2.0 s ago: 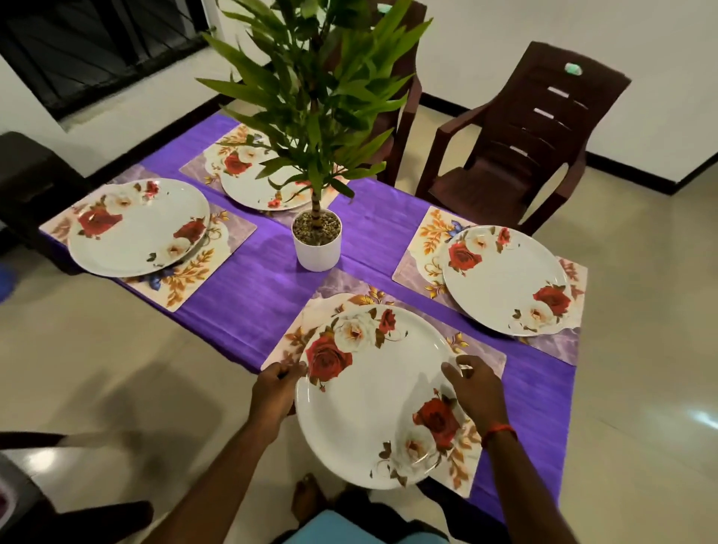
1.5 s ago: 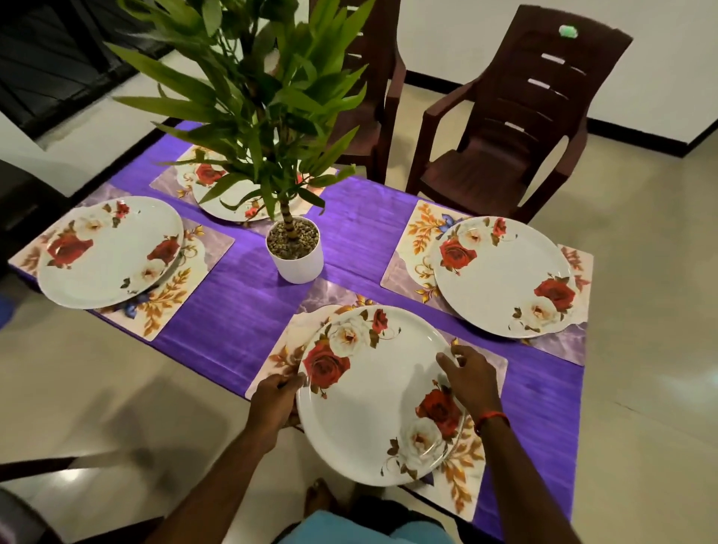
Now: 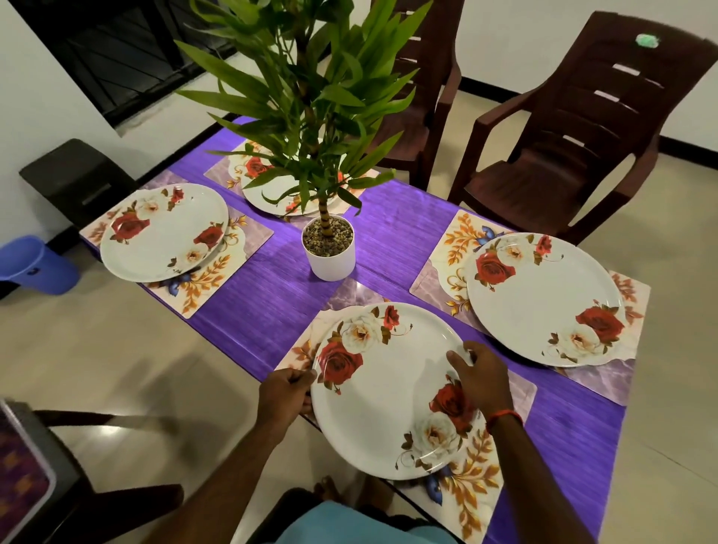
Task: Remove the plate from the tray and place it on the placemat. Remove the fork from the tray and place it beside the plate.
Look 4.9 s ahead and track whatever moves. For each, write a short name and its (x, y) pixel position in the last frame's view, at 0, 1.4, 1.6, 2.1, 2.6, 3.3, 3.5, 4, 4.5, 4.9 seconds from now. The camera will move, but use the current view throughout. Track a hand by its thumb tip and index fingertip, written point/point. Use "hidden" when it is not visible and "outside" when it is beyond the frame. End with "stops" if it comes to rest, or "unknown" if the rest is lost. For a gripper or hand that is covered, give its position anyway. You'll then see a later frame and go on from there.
white plate with rose pattern: (393, 389) (124, 454) (124, 454) hidden hidden hidden hidden hidden hidden hidden
left hand: (314, 372)/(312, 378) (118, 400)/(91, 367) (42, 431)/(17, 403) outside outside outside outside outside outside outside
right hand: (451, 352)/(462, 345) (158, 368)/(173, 330) (87, 404)/(87, 358) outside outside outside outside outside outside (14, 478)/outside

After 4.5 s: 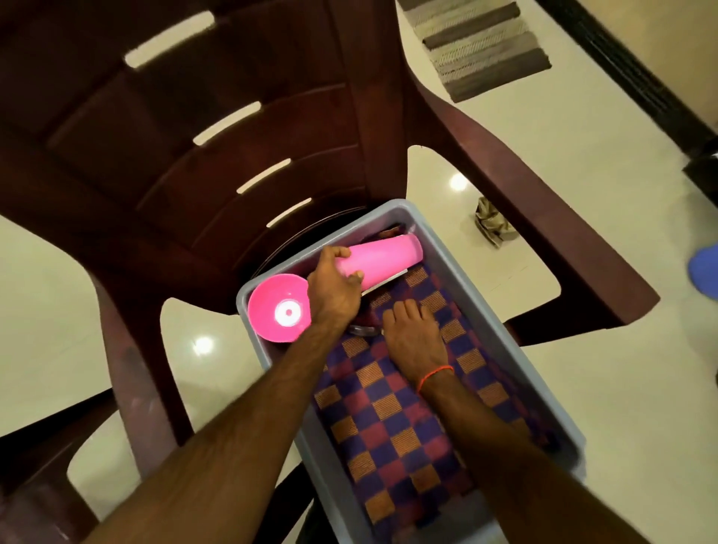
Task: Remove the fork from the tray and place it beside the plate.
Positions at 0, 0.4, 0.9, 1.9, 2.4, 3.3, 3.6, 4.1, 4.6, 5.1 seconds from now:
pink plastic tumbler: (379, 259) (396, 340) (359, 457) (362, 452) (362, 452) hidden hidden hidden hidden hidden
steel fork: (368, 330) (394, 404) (403, 478) hidden hidden hidden hidden hidden hidden hidden
left hand: (359, 274)/(349, 254) (367, 347)/(367, 327) (387, 432)/(375, 415) unknown
right hand: (393, 325)/(394, 328) (425, 426)/(421, 412) (429, 492)/(425, 509) unknown

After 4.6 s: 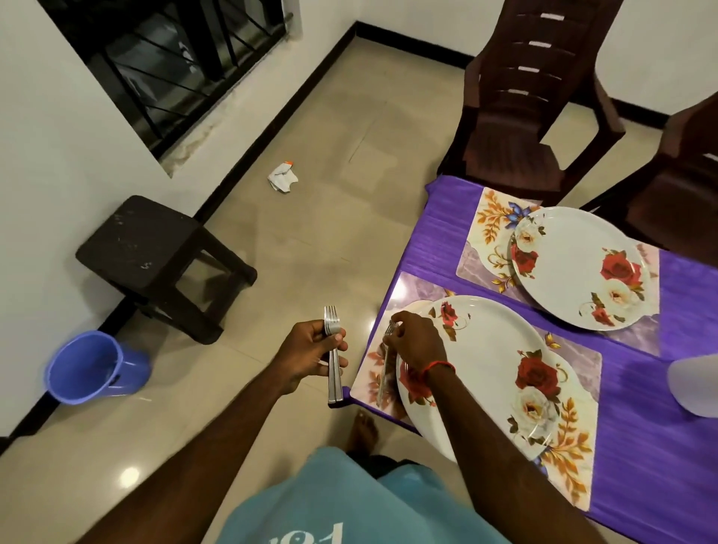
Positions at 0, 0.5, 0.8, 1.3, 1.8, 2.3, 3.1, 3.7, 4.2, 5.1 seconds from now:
steel fork: hidden hidden hidden hidden (270, 272) (268, 227) (329, 141) (380, 92) (419, 92) (511, 91)
steel fork: (333, 357) (343, 349) (354, 346) (329, 311) (255, 255) (258, 221) (321, 131) (371, 92) (408, 84) (507, 85)
left hand: (341, 336)/(343, 334) (351, 332)/(352, 331) (365, 334)/(366, 328) (335, 300)/(343, 292) (267, 246)/(273, 239) (270, 212)/(278, 203) (334, 125)/(339, 121) (386, 81)/(391, 85) (424, 78)/(428, 84) (523, 83)/(524, 91)
right hand: (386, 335)/(391, 324) (387, 330)/(394, 321) (389, 319)/(398, 300) (336, 278)/(345, 266) (281, 233)/(288, 225) (283, 191)/(285, 191) (344, 112)/(341, 117) (403, 69)/(410, 74) (446, 77)/(455, 84) (545, 85)/(550, 94)

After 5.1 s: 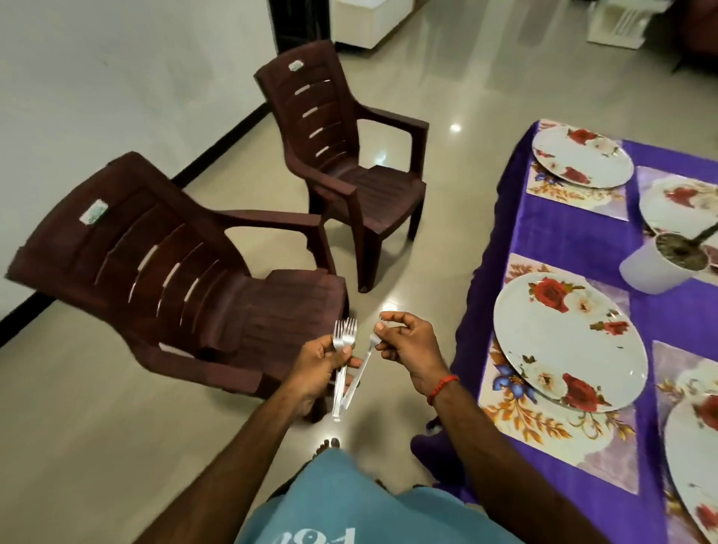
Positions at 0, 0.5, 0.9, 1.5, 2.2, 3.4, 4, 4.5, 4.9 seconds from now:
steel fork: (361, 370) (386, 315) (425, 292) (492, 261) (574, 253) (551, 272) (575, 276) stops
steel fork: hidden hidden hidden hidden hidden hidden hidden (534, 112) (535, 95)
steel fork: (339, 370) (367, 311) (404, 287) (470, 251) (519, 216) (526, 229) (527, 197) (519, 135) (515, 122)
left hand: (350, 351)/(355, 349) (383, 294)/(385, 295) (420, 273)/(424, 273) (484, 242)/(489, 243) (536, 210)/(537, 215) (543, 226)/(545, 230) (541, 196)/(542, 201) (539, 128)/(535, 138) (529, 113)/(529, 122)
right hand: (376, 327)/(381, 320) (407, 292)/(419, 281) (442, 276)/(455, 270) (518, 254)/(530, 253) (584, 253)/(601, 255) (580, 270)/(594, 282) (562, 190)/(571, 194) (546, 135)/(553, 134) (550, 121)/(556, 119)

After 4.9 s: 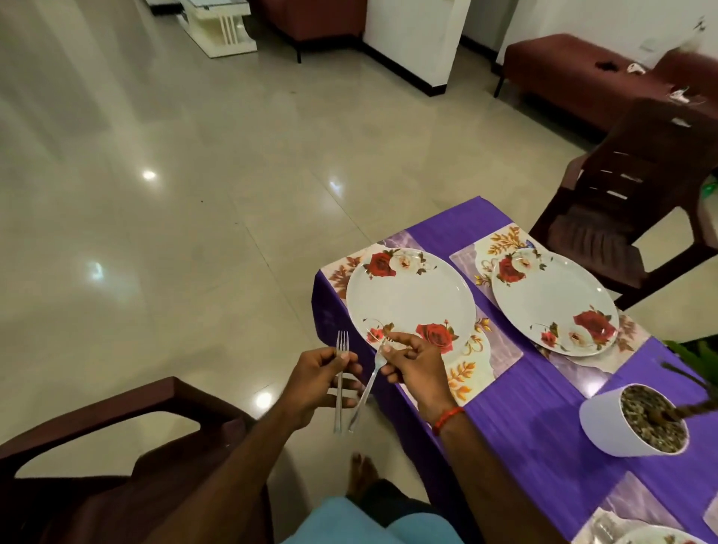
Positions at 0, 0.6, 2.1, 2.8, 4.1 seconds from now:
steel fork: (369, 387) (361, 251) (355, 245) (337, 197) hidden
steel fork: (340, 381) (315, 288) (305, 223) (286, 169) (359, 104)
left hand: (347, 355)/(355, 361) (323, 268)/(330, 274) (319, 210)/(323, 216) (294, 163)/(301, 166) (363, 102)/(364, 106)
right hand: (385, 349)/(386, 337) (382, 250)/(387, 244) (383, 241)/(387, 244) (296, 150)/(303, 149) (372, 93)/(376, 96)

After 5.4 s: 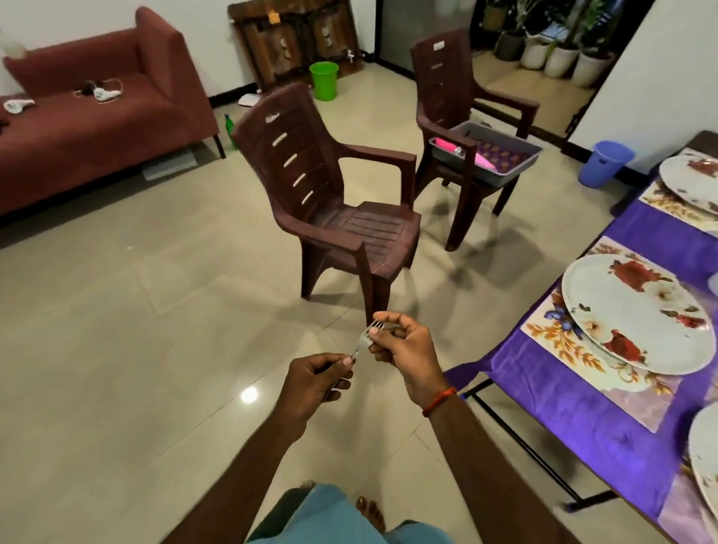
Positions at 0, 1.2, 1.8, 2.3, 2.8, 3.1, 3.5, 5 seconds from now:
steel fork: (356, 353) (456, 204) (532, 187) (590, 174) (622, 182) (640, 200) (651, 240) (666, 238)
left hand: (349, 362)/(351, 361) (450, 218)/(450, 225) (517, 203)/(517, 206) (577, 188)/(576, 192) (605, 201)/(605, 200) (620, 215)/(622, 216) (627, 248)/(630, 249) (636, 188)/(642, 190)
right hand: (372, 332)/(374, 319) (488, 205)/(481, 205) (549, 198)/(553, 196) (606, 190)/(612, 193) (634, 201)/(651, 203) (665, 226)/(685, 222) (673, 264)/(684, 267) (646, 196)/(647, 203)

